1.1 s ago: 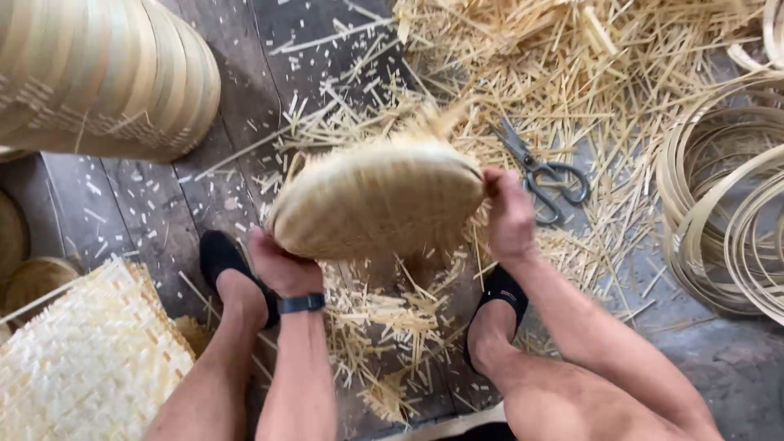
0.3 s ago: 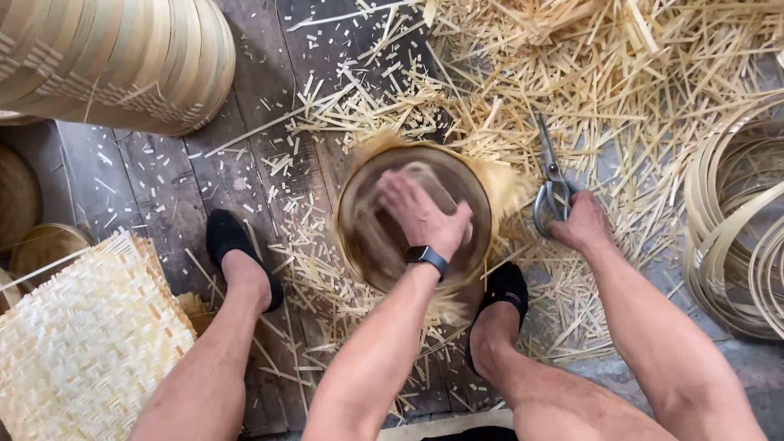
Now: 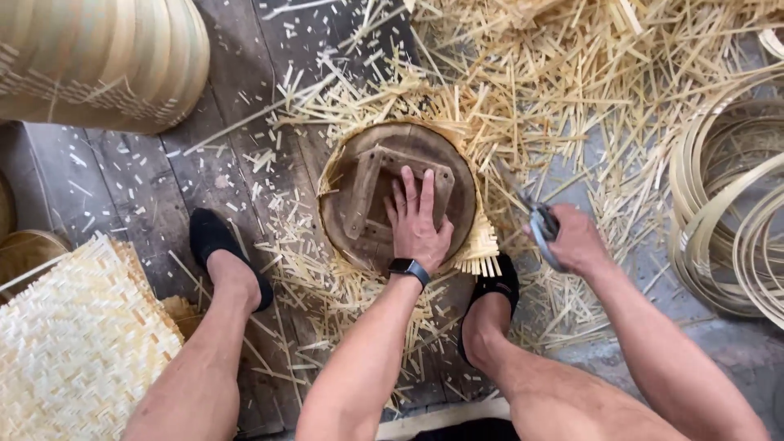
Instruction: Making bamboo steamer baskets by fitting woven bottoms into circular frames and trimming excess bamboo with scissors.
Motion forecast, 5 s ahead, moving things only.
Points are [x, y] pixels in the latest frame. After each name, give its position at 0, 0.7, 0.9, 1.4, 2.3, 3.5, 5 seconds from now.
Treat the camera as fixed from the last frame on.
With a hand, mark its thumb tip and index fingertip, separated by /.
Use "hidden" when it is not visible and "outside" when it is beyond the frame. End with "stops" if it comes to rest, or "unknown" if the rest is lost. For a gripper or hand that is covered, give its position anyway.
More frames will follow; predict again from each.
round woven bamboo basket with wooden mold: [398, 198] [396, 198] [396, 201] [401, 210] [400, 216] [390, 220] [391, 213]
large metal scissors with blue-gray handles: [534, 218] [487, 173] [512, 186] [496, 171] [489, 168] [472, 167] [493, 169]
left hand: [444, 219]/[427, 170] [438, 232]/[428, 175] [429, 248]/[437, 193] [418, 262]/[435, 222] [441, 263]/[422, 203] [436, 228]/[387, 181] [441, 231]/[391, 193]
right hand: [523, 232]/[547, 222] [489, 176]/[519, 169] [512, 189]/[537, 186] [495, 181]/[524, 161] [496, 180]/[527, 164] [496, 171]/[509, 164] [499, 174]/[528, 173]

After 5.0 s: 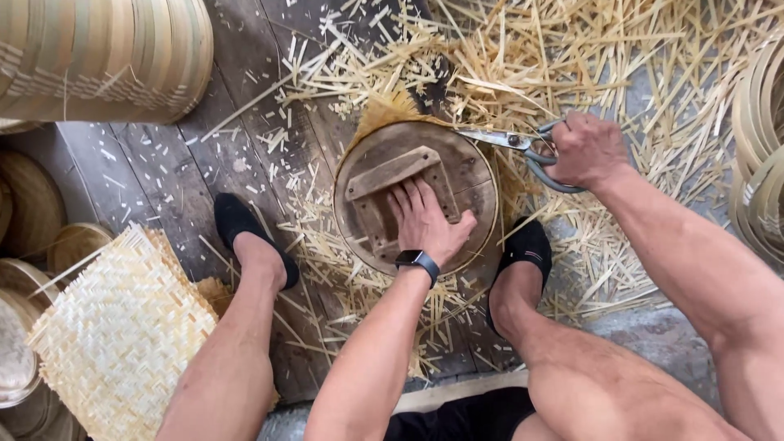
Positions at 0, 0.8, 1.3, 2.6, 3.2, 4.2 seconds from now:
round woven bamboo basket with wooden mold: [415, 200] [418, 210] [414, 210] [418, 214] [417, 222] [447, 229]
large metal scissors with blue-gray handles: [527, 146] [502, 147] [509, 146] [603, 217] [603, 85] [620, 168]
left hand: [469, 216]/[415, 179] [452, 256]/[430, 192] [428, 271]/[437, 205] [408, 265]/[441, 230] [436, 204]/[418, 217] [395, 168]/[386, 163]
right hand: [533, 151]/[567, 147] [529, 144]/[548, 140] [531, 153]/[552, 143] [614, 234]/[614, 224] [595, 113]/[621, 115] [514, 224]/[522, 220]

